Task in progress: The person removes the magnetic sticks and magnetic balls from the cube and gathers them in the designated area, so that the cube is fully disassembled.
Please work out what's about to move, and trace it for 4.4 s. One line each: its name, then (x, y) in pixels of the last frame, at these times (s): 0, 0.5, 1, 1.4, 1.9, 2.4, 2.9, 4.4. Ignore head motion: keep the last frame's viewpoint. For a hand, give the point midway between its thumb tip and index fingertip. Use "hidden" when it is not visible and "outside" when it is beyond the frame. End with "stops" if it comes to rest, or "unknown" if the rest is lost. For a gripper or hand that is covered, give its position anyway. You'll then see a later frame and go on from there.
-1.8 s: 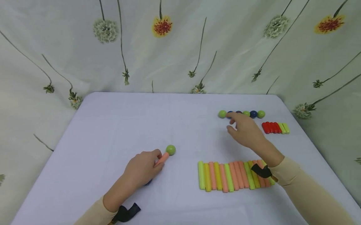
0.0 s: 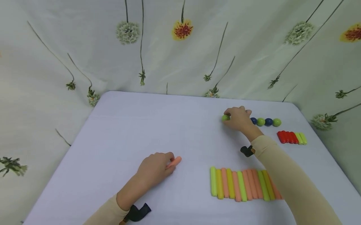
long pink magnetic stick: (174, 163) (174, 163) (174, 162) (179, 169) (180, 172) (184, 169) (184, 165) hidden
dark blue magnetic ball: hidden hidden hidden hidden hidden (182, 151) (192, 154) hidden
left hand: (168, 164) (168, 164) (168, 164) (171, 168) (169, 162) (174, 163) (177, 166) unknown
right hand: (218, 117) (218, 117) (221, 116) (217, 126) (202, 141) (185, 146) (181, 156) unknown

